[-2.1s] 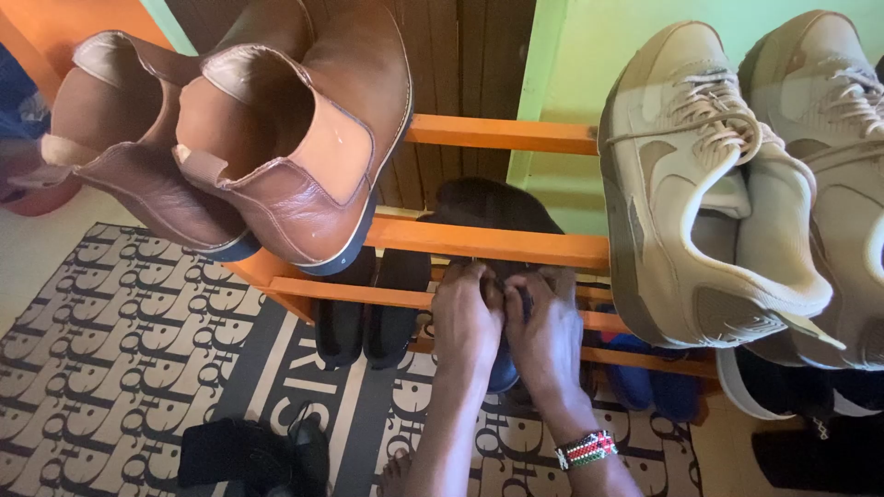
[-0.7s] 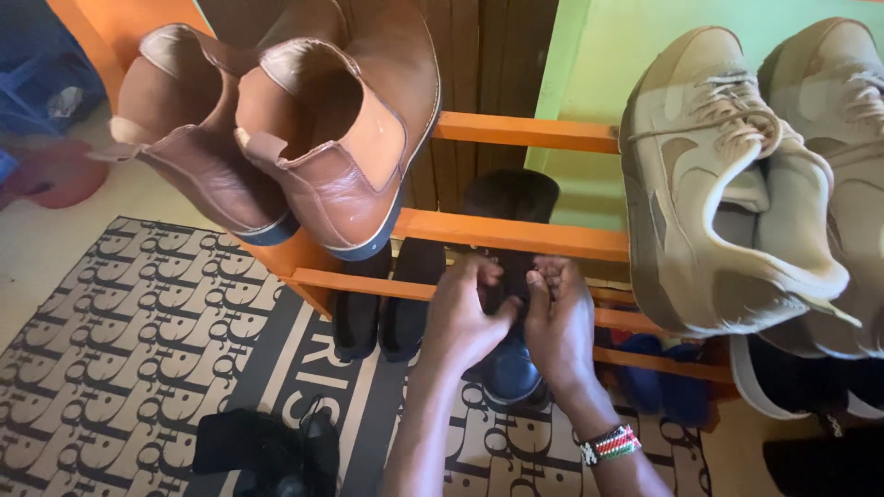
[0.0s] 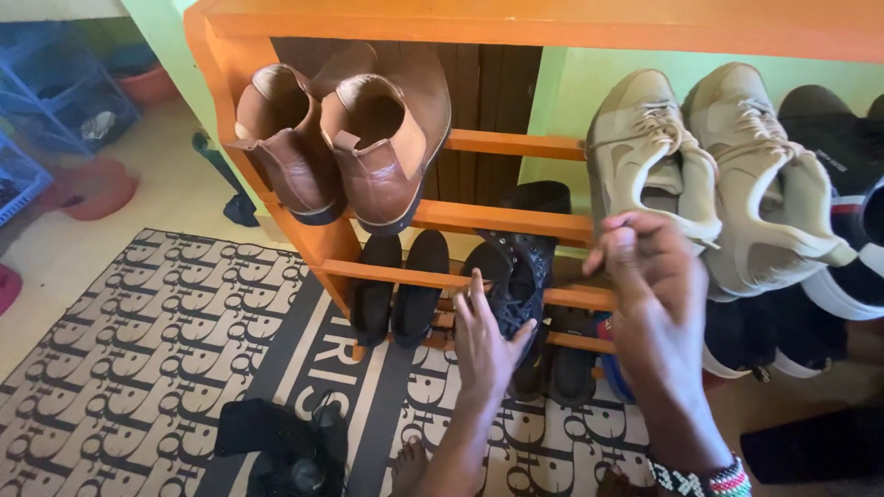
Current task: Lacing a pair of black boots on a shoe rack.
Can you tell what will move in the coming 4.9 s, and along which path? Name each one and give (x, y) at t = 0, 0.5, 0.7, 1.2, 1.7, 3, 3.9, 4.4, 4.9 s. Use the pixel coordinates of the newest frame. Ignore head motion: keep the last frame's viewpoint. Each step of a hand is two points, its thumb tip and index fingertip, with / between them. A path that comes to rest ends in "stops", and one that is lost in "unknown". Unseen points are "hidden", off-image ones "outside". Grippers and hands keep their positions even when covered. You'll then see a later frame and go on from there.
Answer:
black lace-up boot: (521, 293) (516, 299) (520, 298) (529, 298) (537, 323) (540, 339) (519, 323) stops
black shoelace: (541, 287) (521, 317) (537, 296) (538, 281) (560, 277) (548, 276) (553, 258) (521, 291) (508, 280)
left hand: (533, 322)/(468, 271) (528, 341)/(480, 291) (546, 340)/(481, 295) (553, 321)/(497, 293) (548, 322)/(514, 285) (564, 289)/(550, 267) (540, 281)/(538, 277) (509, 274)/(511, 269) (502, 254)/(511, 269)
right hand: (617, 231)/(605, 227) (536, 334)/(550, 347) (564, 274)/(549, 289) (553, 259)/(559, 295) (584, 238)/(579, 273) (560, 253)/(550, 285) (582, 252)/(582, 228) (555, 291)/(545, 285) (509, 327)/(551, 297)

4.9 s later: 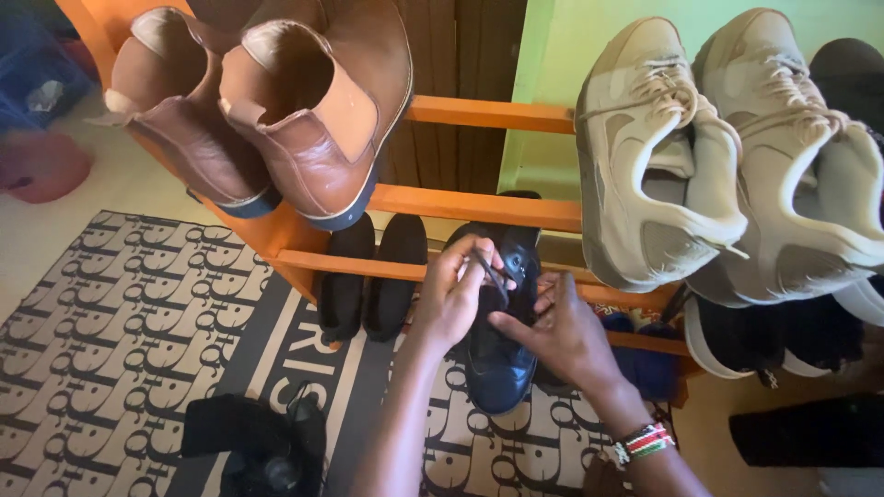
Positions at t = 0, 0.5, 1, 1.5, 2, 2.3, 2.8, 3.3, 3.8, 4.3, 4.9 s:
black lace-up boot: (501, 320) (498, 326) (508, 323) (500, 323) (512, 327) (510, 324) (465, 302) (473, 295) (480, 294) (484, 294) (486, 300)
black shoelace: (492, 276) (494, 279) (453, 264) (502, 313) (518, 306) (520, 308) (509, 298) (561, 300) (522, 305) (517, 300) (520, 297)
left hand: (485, 246)/(495, 263) (473, 248)/(502, 272) (374, 227)/(416, 245) (464, 286)/(461, 275) (514, 289)/(505, 264) (516, 297)/(479, 277) (448, 254)/(452, 248) (458, 241)/(454, 239) (471, 289)/(467, 260) (486, 281)/(475, 267) (486, 286)/(485, 276)
right hand: (496, 326)/(543, 290) (498, 309)/(518, 315) (534, 294)/(529, 292) (520, 289)/(517, 298) (527, 295)/(525, 297) (526, 295)/(524, 297) (553, 301)/(555, 325) (621, 308)/(600, 296) (568, 300)/(548, 305) (533, 315)/(533, 323) (532, 293)/(513, 308)

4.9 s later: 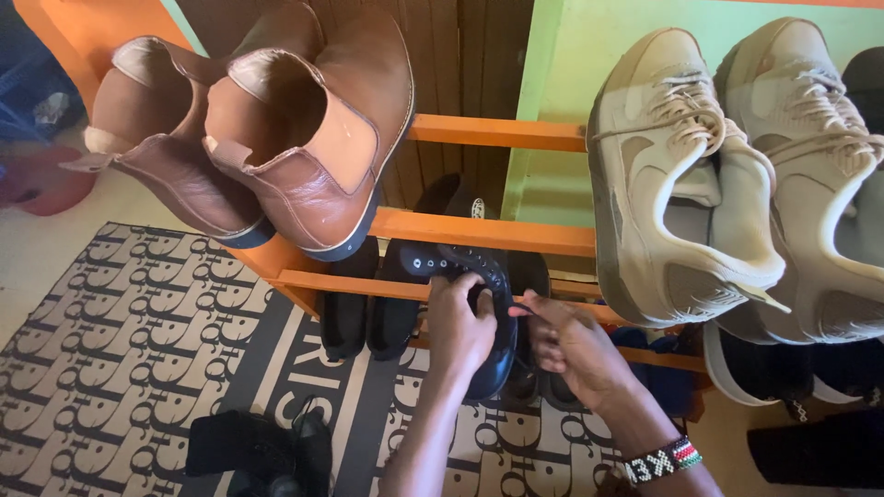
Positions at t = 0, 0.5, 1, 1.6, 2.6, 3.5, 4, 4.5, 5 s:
black lace-up boot: (486, 311) (485, 308) (487, 309) (502, 322) stops
black shoelace: (522, 308) (533, 311) (506, 306) (515, 308) (509, 311) (488, 321) (500, 321) (498, 322) (507, 321)
left hand: (486, 296)/(486, 285) (490, 299)/(485, 292) (494, 293)/(486, 289) (505, 301)/(504, 297) (498, 297)/(501, 297) (391, 273)/(373, 265) (491, 314)/(485, 321) (493, 304)/(493, 319) (511, 316)/(504, 321)
right hand: (534, 304)/(515, 319) (545, 298)/(519, 297) (508, 304)/(503, 301) (526, 293)/(527, 293) (508, 320)/(525, 287) (519, 289)/(533, 310) (522, 289)/(530, 314) (518, 290)/(531, 308) (521, 292)/(536, 310)

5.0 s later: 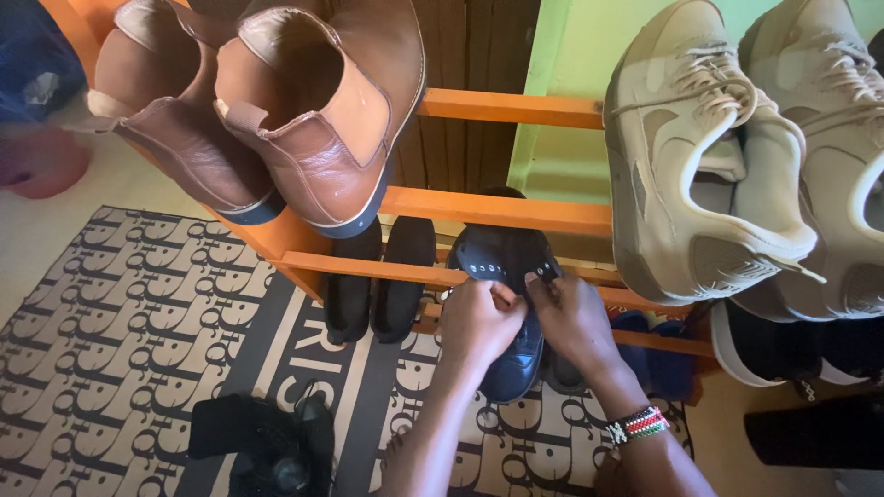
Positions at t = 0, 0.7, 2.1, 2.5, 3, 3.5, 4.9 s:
black shoelace: (517, 306) (495, 333) (385, 277) (472, 295) (507, 309) (508, 312) (503, 288)
left hand: (521, 302)/(513, 307) (551, 412)/(549, 410) (263, 249)/(259, 250) (441, 291)/(445, 280) (491, 289)/(486, 291) (493, 293)/(487, 293) (493, 285)/(494, 301)
right hand: (531, 277)/(546, 296) (532, 276)/(550, 306) (537, 273)/(547, 308) (531, 275)/(546, 314) (532, 277)/(541, 312) (531, 277)/(546, 308) (510, 290)/(509, 283)

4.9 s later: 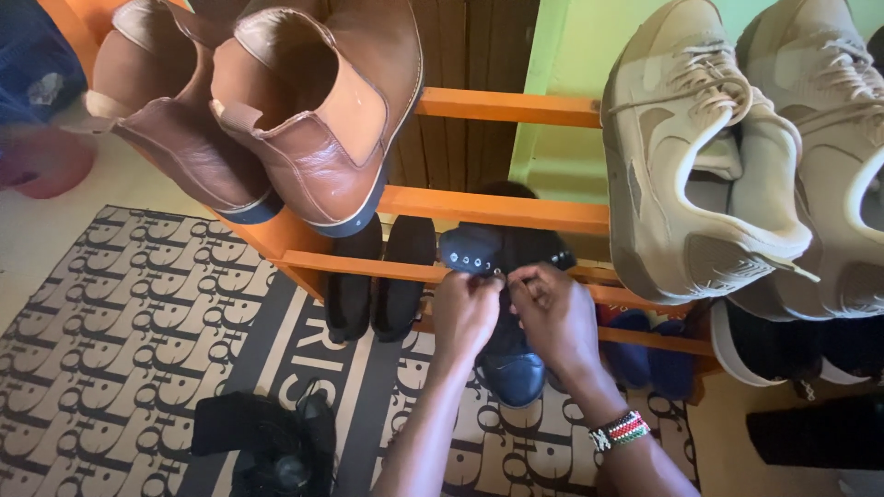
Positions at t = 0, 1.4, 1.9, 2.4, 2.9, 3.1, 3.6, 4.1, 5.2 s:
black shoelace: (504, 286) (524, 288) (528, 290) (517, 302) (536, 306) (560, 275) (567, 288) (580, 301) (523, 307)
left hand: (494, 283)/(495, 298) (511, 285)/(495, 295) (522, 298)/(506, 286) (490, 296)/(486, 288) (525, 307)/(503, 265) (513, 310)/(506, 301) (488, 278)/(488, 277) (491, 266)/(473, 288) (527, 277)/(487, 229)
right hand: (511, 287)/(510, 280) (540, 299)/(540, 277) (544, 296)/(532, 282) (534, 298)/(535, 274) (594, 259)/(581, 242) (625, 261)/(603, 259) (619, 268)/(607, 267) (607, 272)/(595, 263) (512, 284)/(522, 283)

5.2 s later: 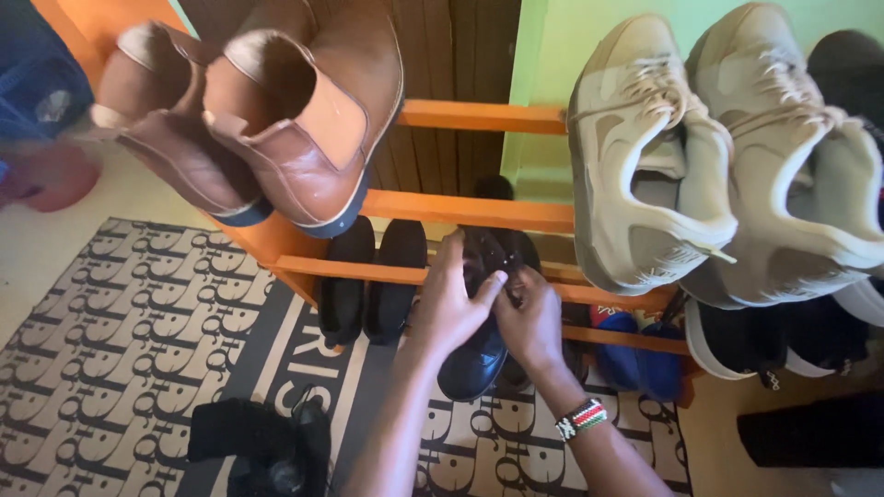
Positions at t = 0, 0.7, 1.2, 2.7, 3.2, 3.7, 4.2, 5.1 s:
black shoelace: (501, 304) (513, 312) (509, 313) (503, 289) (504, 291) (493, 308) (493, 308) (475, 294)
left hand: (502, 275)/(465, 230) (459, 278)/(464, 279) (508, 282)/(500, 272) (484, 282)/(480, 249) (488, 290)/(483, 257) (488, 279)/(479, 247) (468, 263)/(411, 254) (399, 231)/(410, 232)
right hand: (491, 283)/(501, 282) (530, 313)/(523, 303) (507, 304)/(504, 292) (507, 290)/(512, 280) (505, 290)/(508, 279) (502, 289)/(508, 287) (521, 276)/(525, 266) (522, 278)/(528, 267)

